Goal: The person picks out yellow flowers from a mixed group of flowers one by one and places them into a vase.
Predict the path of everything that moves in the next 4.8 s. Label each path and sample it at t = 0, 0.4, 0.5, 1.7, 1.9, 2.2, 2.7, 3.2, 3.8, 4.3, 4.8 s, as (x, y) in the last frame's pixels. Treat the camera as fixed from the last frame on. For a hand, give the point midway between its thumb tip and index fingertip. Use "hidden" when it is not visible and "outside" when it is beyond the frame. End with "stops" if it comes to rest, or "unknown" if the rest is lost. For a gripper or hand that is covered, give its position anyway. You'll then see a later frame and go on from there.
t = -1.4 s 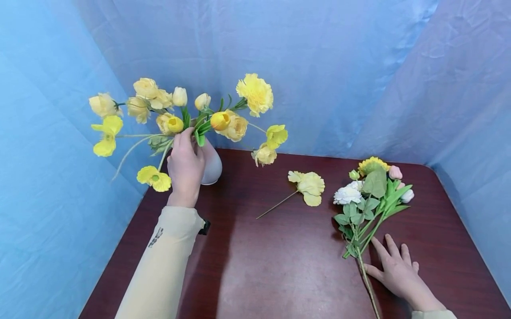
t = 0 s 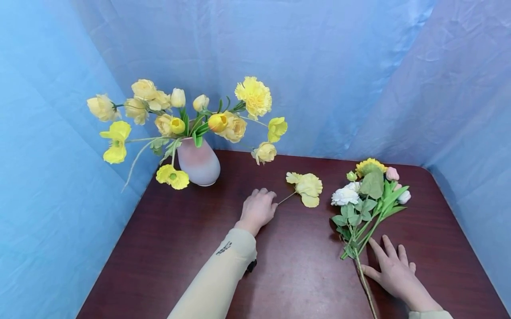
pale yellow ruffled flower: (301, 190) (301, 190) (302, 192) (276, 199) (274, 201) (274, 201) (271, 207) (280, 206) (264, 177) (249, 156) (222, 132)
left hand: (277, 201) (275, 209) (273, 210) (247, 212) (245, 212) (252, 209) (253, 211) (255, 200) (233, 165) (216, 143) (205, 131)

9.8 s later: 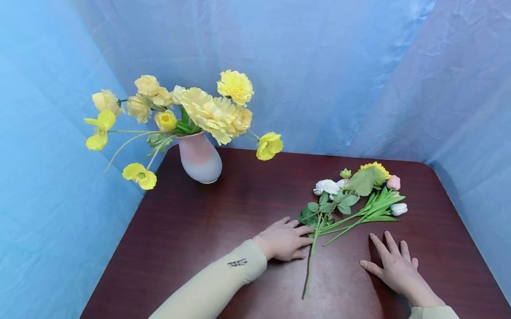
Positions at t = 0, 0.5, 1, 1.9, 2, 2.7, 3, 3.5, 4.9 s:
sunflower with leafy stem: (363, 182) (358, 181) (357, 181) (357, 181) (355, 179) (363, 173) (347, 185) (329, 209) (321, 239)
white rose sprig with leaves: (322, 212) (312, 206) (309, 202) stops
left hand: (313, 248) (299, 233) (290, 221) (292, 205) (293, 204) (287, 193) (272, 200) (251, 214) (286, 219)

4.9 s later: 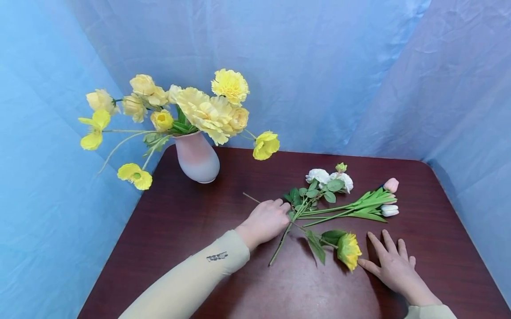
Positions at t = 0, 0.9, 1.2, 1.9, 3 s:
sunflower with leafy stem: (319, 238) (299, 211) (283, 188) (244, 168) (143, 91)
left hand: (283, 218) (250, 187) (234, 165) (211, 142) (174, 123)

